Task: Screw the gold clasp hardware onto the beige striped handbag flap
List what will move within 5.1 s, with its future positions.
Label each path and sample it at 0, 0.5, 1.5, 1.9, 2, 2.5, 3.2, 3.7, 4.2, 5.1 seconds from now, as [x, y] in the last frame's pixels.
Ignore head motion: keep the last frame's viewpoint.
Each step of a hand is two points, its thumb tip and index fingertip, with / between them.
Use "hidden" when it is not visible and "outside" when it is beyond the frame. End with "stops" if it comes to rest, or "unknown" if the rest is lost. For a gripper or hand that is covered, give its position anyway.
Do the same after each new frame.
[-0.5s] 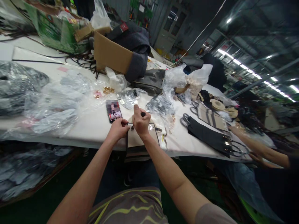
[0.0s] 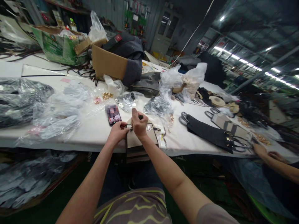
right hand: [133, 109]/[136, 121] [133, 110]/[135, 122] [132, 111]/[135, 123] [132, 111]/[135, 123] [132, 111]/[135, 123] [135, 105]/[137, 117] [133, 100]/[137, 111] [137, 102]/[139, 114] [139, 95]/[141, 107] [138, 105]/[138, 118]

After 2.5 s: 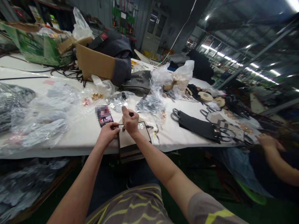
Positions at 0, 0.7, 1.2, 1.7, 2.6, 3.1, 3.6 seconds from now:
dark metal pliers: [128, 121] [126, 122] [126, 122] [126, 117] [125, 122] [129, 122] [166, 125]
right hand: [124, 105]/[127, 117] [123, 100]/[128, 110] [126, 101]/[130, 113] [128, 94]/[131, 106] [127, 104]/[128, 117] [128, 100]/[132, 111] [160, 116]/[163, 119]

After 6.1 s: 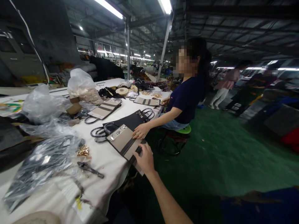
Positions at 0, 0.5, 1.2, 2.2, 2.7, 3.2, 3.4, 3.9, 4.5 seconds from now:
beige striped handbag panel: [126, 143] [127, 149] [127, 148] outside outside outside outside outside outside
right hand: [136, 153]/[138, 146] [120, 136]/[126, 128] [120, 137]/[123, 127] [76, 207]/[83, 174] outside outside outside outside outside

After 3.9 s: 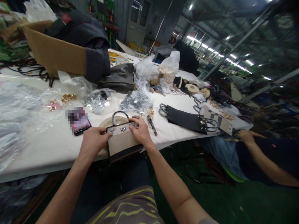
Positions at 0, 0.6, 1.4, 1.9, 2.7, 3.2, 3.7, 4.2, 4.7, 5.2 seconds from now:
beige striped handbag panel: [124, 141] [125, 142] [120, 147] [120, 144] [122, 143] [122, 144] [120, 148] [117, 146] [120, 147] [120, 147]
dark metal pliers: [152, 125] [152, 125] [152, 125] [152, 125] [156, 125] [159, 125] [114, 127] [105, 127] [109, 128] [109, 130]
left hand: [111, 133]/[110, 136] [111, 133]/[110, 137] [106, 135]/[105, 139] [110, 134]/[108, 135] [108, 133]/[105, 134] stops
right hand: [131, 126]/[128, 119] [130, 126]/[127, 119] [125, 128]/[121, 122] [120, 128]/[116, 123] [138, 116]/[137, 114] [158, 115]/[159, 116] [114, 107]/[117, 121] [99, 111]/[109, 125] [103, 112]/[111, 125] [109, 105]/[117, 120]

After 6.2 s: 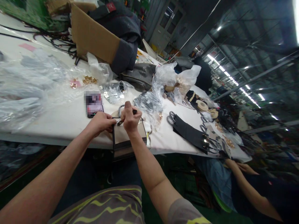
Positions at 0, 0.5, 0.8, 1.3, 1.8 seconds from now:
dark metal pliers: [125, 119] [123, 113] [123, 113] [123, 118] [155, 121]
right hand: [126, 101]/[128, 116] [123, 84]/[128, 99] [122, 95]/[125, 110] [127, 100]/[127, 115] [158, 99]/[159, 110]

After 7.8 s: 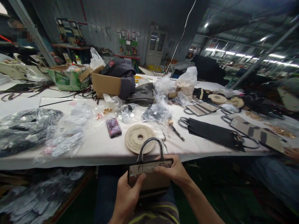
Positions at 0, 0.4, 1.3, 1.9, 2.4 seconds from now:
beige striped handbag panel: [151, 177] [143, 177] [145, 173] [146, 152] [144, 150]
left hand: [145, 172]/[143, 171] [133, 173]/[122, 157] [136, 167]/[136, 172] [137, 138]/[137, 139] [136, 136]/[131, 132]
right hand: [153, 169]/[154, 165] [146, 173]/[147, 170] [147, 163]/[145, 151] [145, 135]/[143, 128] [144, 135]/[143, 130]

